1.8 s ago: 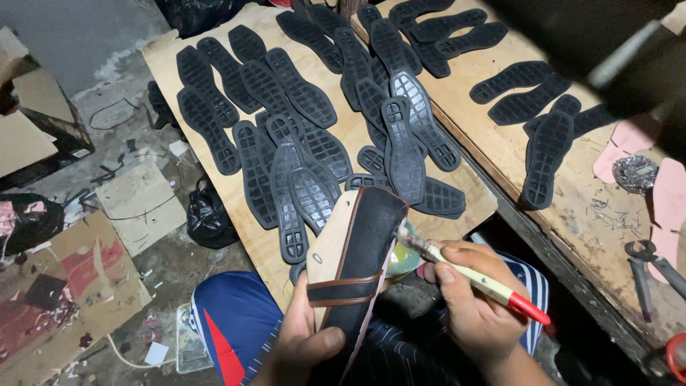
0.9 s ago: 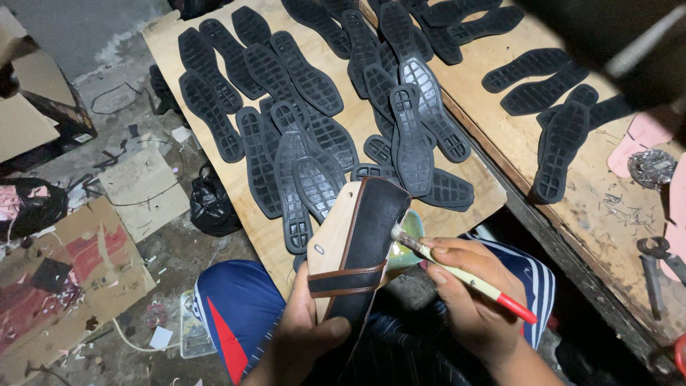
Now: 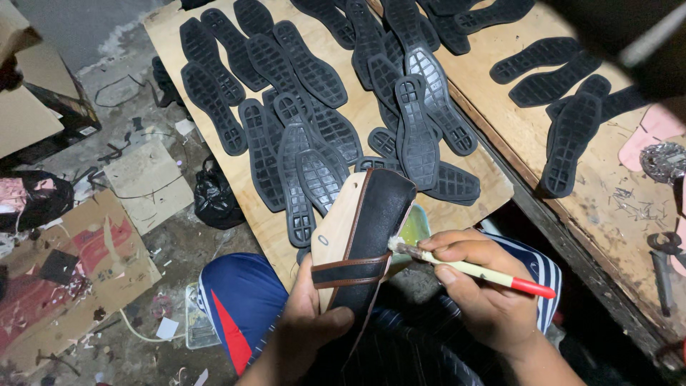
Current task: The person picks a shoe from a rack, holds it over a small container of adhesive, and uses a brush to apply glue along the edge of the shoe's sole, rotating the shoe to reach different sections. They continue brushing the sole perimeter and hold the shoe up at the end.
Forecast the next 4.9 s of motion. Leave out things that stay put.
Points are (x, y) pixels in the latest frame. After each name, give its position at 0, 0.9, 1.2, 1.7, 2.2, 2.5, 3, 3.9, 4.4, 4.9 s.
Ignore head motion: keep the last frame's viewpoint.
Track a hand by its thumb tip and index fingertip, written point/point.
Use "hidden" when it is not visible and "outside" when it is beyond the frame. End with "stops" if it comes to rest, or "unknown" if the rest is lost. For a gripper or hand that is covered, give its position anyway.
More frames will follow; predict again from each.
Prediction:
black loafer with brown strap on a wooden last: (357, 257) (359, 256) (360, 247) (363, 247) (362, 246) (364, 246) (359, 243) (364, 248) (364, 246) (363, 243)
brush with cream handle and red tip: (473, 270) (475, 262) (456, 288) (472, 272) (471, 278) (473, 271) (453, 286) (464, 280) (456, 288) (469, 277)
left hand: (347, 308)/(342, 243) (356, 311)/(347, 246) (354, 289)/(355, 235) (357, 290)/(352, 231) (358, 287)/(355, 232) (363, 286)/(363, 236) (360, 278)/(362, 231) (360, 277)/(365, 239) (363, 274)/(368, 233) (364, 269)/(368, 232)
right hand: (442, 274)/(442, 257) (447, 268)/(448, 252) (426, 279)/(433, 263) (439, 268)/(445, 250) (437, 275)/(440, 260) (441, 269)/(446, 253) (421, 272)/(431, 258) (430, 270)/(440, 256) (423, 277)/(430, 262) (438, 280)/(441, 266)

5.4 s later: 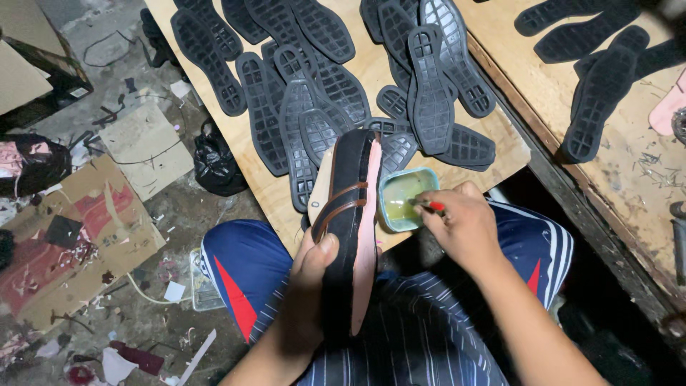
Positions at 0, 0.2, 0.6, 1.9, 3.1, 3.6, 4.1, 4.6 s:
black loafer with brown strap on a wooden last: (346, 227) (345, 227) (352, 212) (370, 194) (362, 193) (365, 202) (358, 199) (353, 198)
brush with cream handle and red tip: (429, 205) (438, 195) (467, 222) (484, 232) (467, 260) (476, 247) (465, 258) (457, 276)
left hand: (328, 241)/(361, 210) (324, 239)/(352, 213) (333, 224)/(350, 191) (374, 240)/(359, 172) (357, 214)/(355, 175) (358, 214)/(360, 179) (354, 210)/(353, 176) (351, 200)/(352, 171)
right hand: (418, 212)/(421, 201) (426, 203)/(431, 191) (458, 219)/(454, 211) (463, 236)/(472, 218) (444, 263)/(454, 245) (453, 249)/(464, 230) (441, 261)/(452, 240) (436, 284)/(443, 264)

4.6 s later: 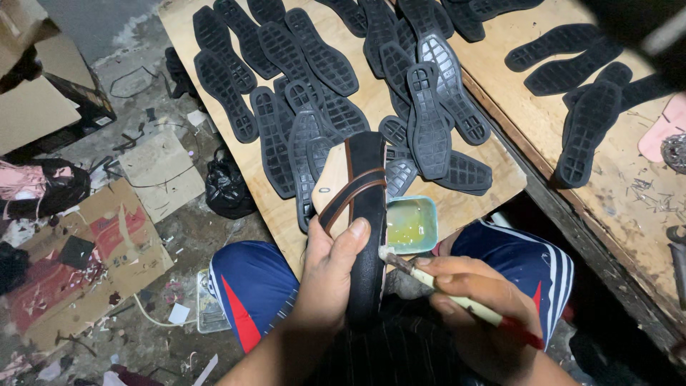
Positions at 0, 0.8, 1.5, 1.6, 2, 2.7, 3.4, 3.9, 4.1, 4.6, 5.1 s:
black loafer with brown strap on a wooden last: (359, 223) (356, 222) (352, 221) (359, 224) (377, 259) (305, 241) (306, 240) (371, 233) (367, 234) (367, 228) (362, 226)
brush with cream handle and red tip: (459, 298) (459, 288) (469, 336) (504, 315) (508, 173) (444, 216) (447, 250) (488, 278) (494, 299) (478, 259) (472, 270)
left hand: (357, 225)/(358, 198) (359, 214)/(367, 193) (354, 208)/(365, 188) (344, 210)/(374, 186) (355, 227)/(407, 234) (311, 272)/(309, 225) (336, 260)/(337, 201) (395, 263)/(366, 218) (388, 261)/(367, 219) (369, 249)/(369, 216) (367, 246)/(367, 210)
right hand: (439, 306)/(445, 286) (437, 289)/(444, 271) (451, 333)/(452, 313) (498, 312)/(497, 291) (520, 189)/(507, 164) (443, 216)/(441, 210) (459, 239)/(449, 234) (469, 285)/(473, 265) (466, 292)/(472, 282) (459, 266)/(461, 248) (450, 275)/(454, 258)

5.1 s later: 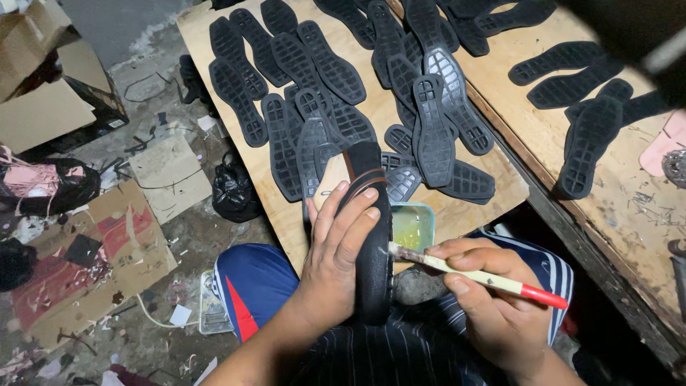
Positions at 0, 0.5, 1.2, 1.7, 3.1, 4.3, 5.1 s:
black loafer with brown strap on a wooden last: (368, 231) (362, 227) (363, 224) (365, 225) (359, 225) (337, 218) (346, 234)
brush with cream handle and red tip: (476, 276) (476, 318) (475, 282) (470, 264) (462, 269) (473, 270) (452, 262)
left hand: (372, 250)/(373, 214) (373, 252)/(363, 200) (382, 255)/(354, 184) (380, 258)/(357, 185) (378, 252)/(346, 177) (367, 258)/(328, 176) (364, 273)/(338, 196)
right hand: (454, 281)/(458, 263) (464, 314)/(456, 298) (452, 285)/(454, 266) (448, 270)/(451, 249) (435, 273)/(441, 253) (443, 275)/(450, 251) (423, 267)/(427, 247)

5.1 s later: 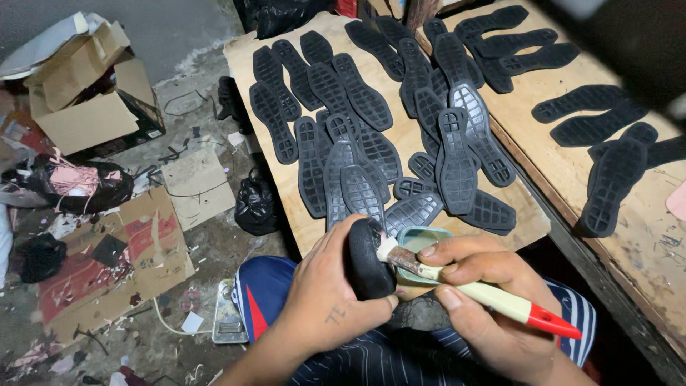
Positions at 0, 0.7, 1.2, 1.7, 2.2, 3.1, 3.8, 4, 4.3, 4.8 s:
black loafer with brown strap on a wooden last: (371, 257) (376, 256) (334, 271) (300, 286) (323, 278) (386, 271) (382, 275) stops
brush with cream handle and red tip: (477, 292) (473, 305) (456, 259) (473, 265) (501, 275) (525, 267) (513, 268) (507, 279) (514, 266) (496, 270)
left hand: (386, 296)/(365, 220) (400, 300)/(385, 244) (288, 236)/(320, 226) (285, 244)/(335, 240) (295, 241)/(330, 236) (389, 296)/(390, 223) (383, 303)/(380, 227) (380, 298)/(379, 225) stops
right hand: (447, 295)/(453, 275) (441, 303)/(450, 290) (446, 265)/(450, 257) (461, 272)/(466, 261) (492, 278)/(487, 273) (512, 266)/(520, 248) (494, 267)/(502, 249) (486, 278)/(495, 261) (491, 265)/(503, 246) (475, 267)/(487, 248)

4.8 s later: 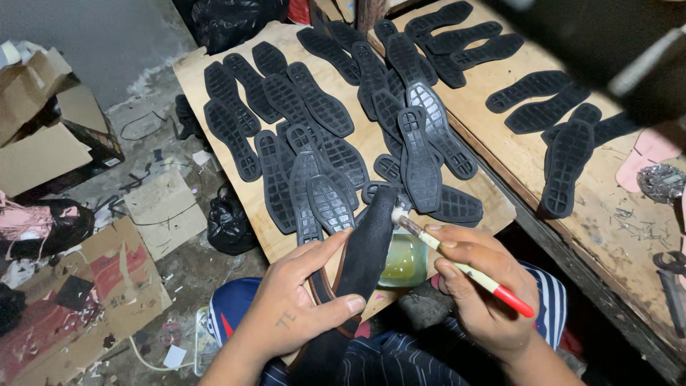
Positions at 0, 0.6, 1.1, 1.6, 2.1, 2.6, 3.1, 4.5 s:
black loafer with brown strap on a wooden last: (349, 284) (348, 281) (350, 284) (347, 279) (340, 278) (344, 281) (342, 279) (336, 273)
brush with cream handle and red tip: (463, 266) (458, 281) (466, 261) (455, 273) (442, 295) (453, 264) (438, 274) (428, 315)
left hand: (356, 306)/(349, 234) (353, 296)/(352, 229) (357, 305)/(348, 232) (357, 293)/(354, 227) (346, 281)/(349, 227) (347, 276)/(356, 230) (350, 271)/(356, 225) (338, 258)/(345, 222)
right hand: (443, 265)/(451, 245) (430, 283)/(434, 264) (436, 254)/(440, 236) (423, 265)/(430, 248) (414, 294)/(417, 278) (425, 267)/(427, 249) (410, 272)/(413, 256) (404, 314)/(405, 297)

